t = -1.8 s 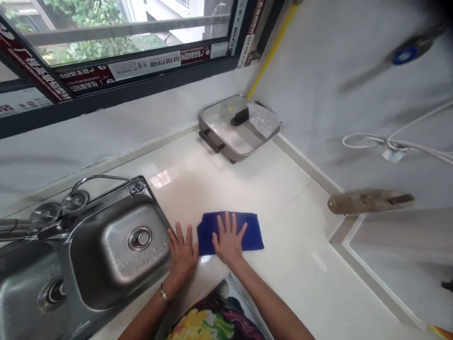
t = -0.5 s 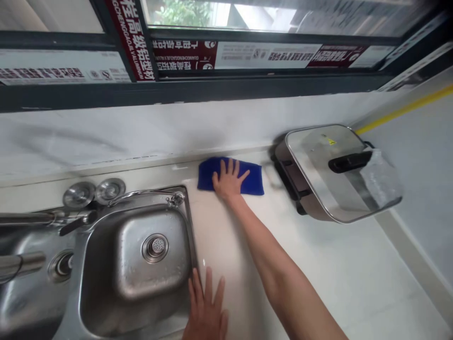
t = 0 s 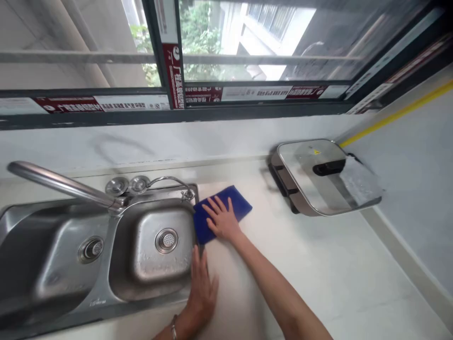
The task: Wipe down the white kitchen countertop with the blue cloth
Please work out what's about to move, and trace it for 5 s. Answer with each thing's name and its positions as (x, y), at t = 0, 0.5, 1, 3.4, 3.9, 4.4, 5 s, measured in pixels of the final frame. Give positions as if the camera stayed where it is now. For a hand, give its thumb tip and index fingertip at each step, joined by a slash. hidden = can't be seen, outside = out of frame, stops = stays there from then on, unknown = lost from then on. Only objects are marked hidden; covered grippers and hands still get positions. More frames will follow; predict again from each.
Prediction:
blue cloth: (222, 213) (258, 283) outside (228, 169) (253, 213) (295, 286) outside
left hand: (211, 276)/(205, 254) (231, 304)/(242, 285) outside (241, 172)/(235, 162) unknown
right hand: (208, 220)/(202, 206) (236, 283)/(236, 261) outside/(293, 324) outside outside outside outside

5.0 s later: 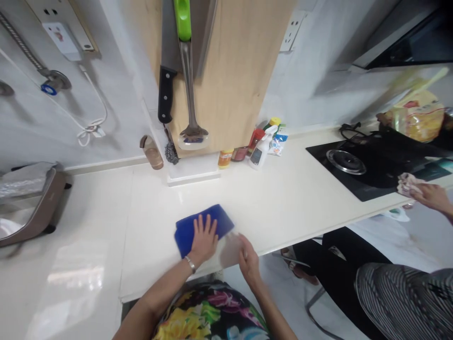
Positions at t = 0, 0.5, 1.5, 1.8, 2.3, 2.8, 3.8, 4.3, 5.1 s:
blue cloth: (203, 230) (220, 231) (301, 215) (299, 206) (281, 207) (244, 222) (252, 192) (235, 177) (232, 203)
left hand: (214, 237)/(215, 221) (178, 222)/(177, 212) (163, 219)/(156, 210) (163, 218)/(155, 209) (162, 219)/(155, 210) (162, 220)/(155, 211) stops
right hand: (241, 250)/(238, 236) (212, 233)/(214, 218) (285, 211)/(296, 204) (283, 202)/(294, 195) (268, 205)/(279, 197) (233, 225)/(241, 212) (244, 195)/(252, 183) (229, 183)/(231, 170) (230, 214)/(223, 199)

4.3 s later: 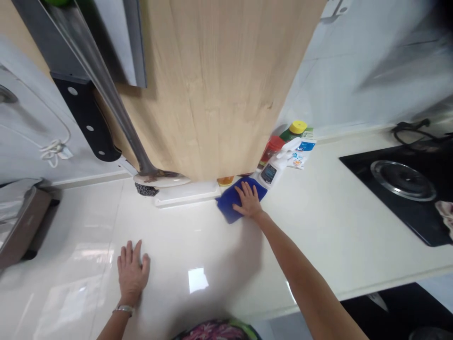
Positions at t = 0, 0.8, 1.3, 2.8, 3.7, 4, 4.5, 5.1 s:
blue cloth: (241, 197) (233, 236) (280, 259) (235, 269) (184, 263) (186, 265) (141, 267) (129, 261)
left hand: (144, 256)/(139, 243) (144, 257)/(139, 244) (145, 259)/(140, 245) (142, 261)/(138, 248) (167, 271)/(167, 252) (171, 269)/(173, 252) (122, 261)/(129, 254) (147, 264)/(147, 247)
right hand: (233, 205)/(236, 188) (229, 252)/(222, 229) (270, 267)/(273, 247) (231, 282)/(228, 260) (185, 272)/(186, 253) (193, 270)/(195, 251) (200, 295)/(203, 278) (206, 304)/(209, 287)

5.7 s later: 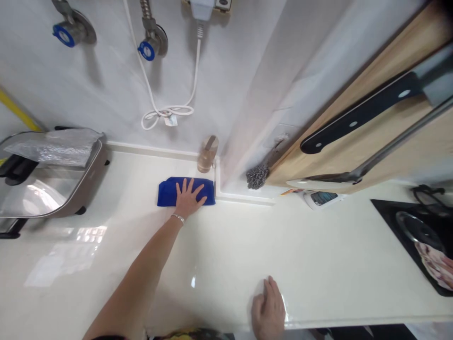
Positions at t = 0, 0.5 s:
left hand: (205, 198)/(202, 185) (207, 188)/(204, 178)

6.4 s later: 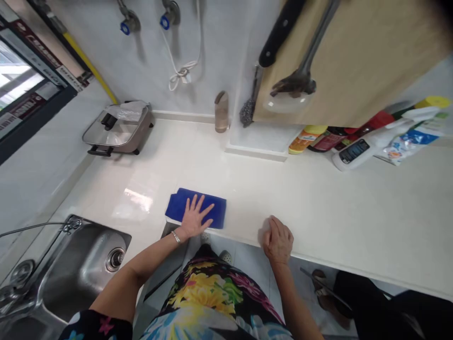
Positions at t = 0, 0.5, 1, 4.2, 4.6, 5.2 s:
blue cloth: (196, 209) (254, 223) (207, 201) (114, 187) (166, 180) (229, 193)
left hand: (211, 220)/(213, 205) (271, 247)/(276, 227) (218, 213)/(220, 199) (129, 179)/(121, 175) (181, 180)/(175, 170) (232, 200)/(237, 188)
right hand: (269, 232)/(269, 219) (290, 232)/(283, 222) (287, 235)/(285, 226) unknown

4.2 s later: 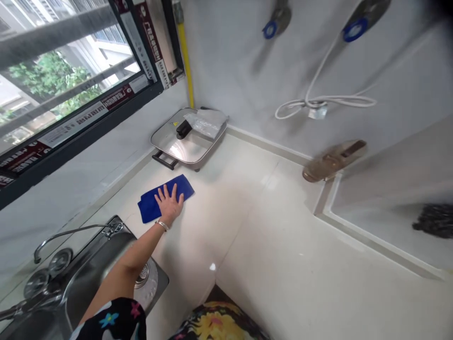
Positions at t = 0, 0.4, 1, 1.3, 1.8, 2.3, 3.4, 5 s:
blue cloth: (166, 198) (226, 216) (320, 285) (321, 285) (360, 339) outside outside outside
left hand: (182, 195)/(175, 185) (244, 224)/(240, 207) (325, 302)/(336, 285) (259, 228)/(254, 212) (278, 227)/(270, 210) (284, 226)/(273, 210) (291, 230)/(282, 210) unknown

